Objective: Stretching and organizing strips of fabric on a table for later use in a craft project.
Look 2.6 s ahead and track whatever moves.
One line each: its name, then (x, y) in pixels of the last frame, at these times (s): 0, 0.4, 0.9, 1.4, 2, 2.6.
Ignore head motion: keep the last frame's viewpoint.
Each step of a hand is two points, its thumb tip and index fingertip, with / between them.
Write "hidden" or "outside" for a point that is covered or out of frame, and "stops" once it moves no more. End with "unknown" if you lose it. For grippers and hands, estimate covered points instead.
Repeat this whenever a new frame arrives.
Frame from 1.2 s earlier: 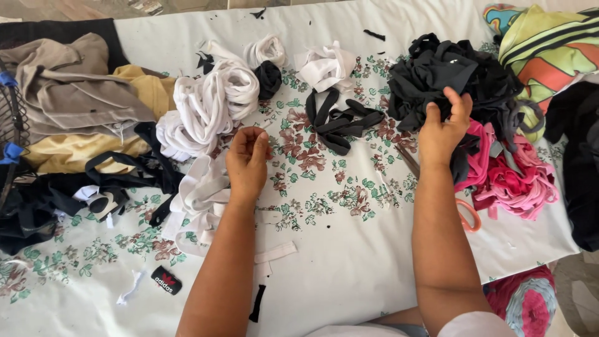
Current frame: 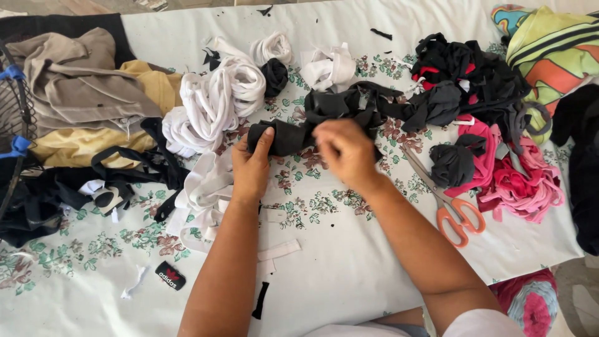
long dark grey fabric strip: (332, 120) (322, 124) (319, 120) (317, 122) (316, 121) (313, 121)
left hand: (271, 132)/(278, 134) (248, 127)/(245, 124) (301, 148)/(301, 131) (287, 139)/(289, 136) stops
right hand: (319, 138)/(318, 133) (387, 97)/(385, 89) (305, 139)/(306, 121) (305, 138)/(302, 136) (295, 138)/(301, 131) (297, 143)/(298, 129)

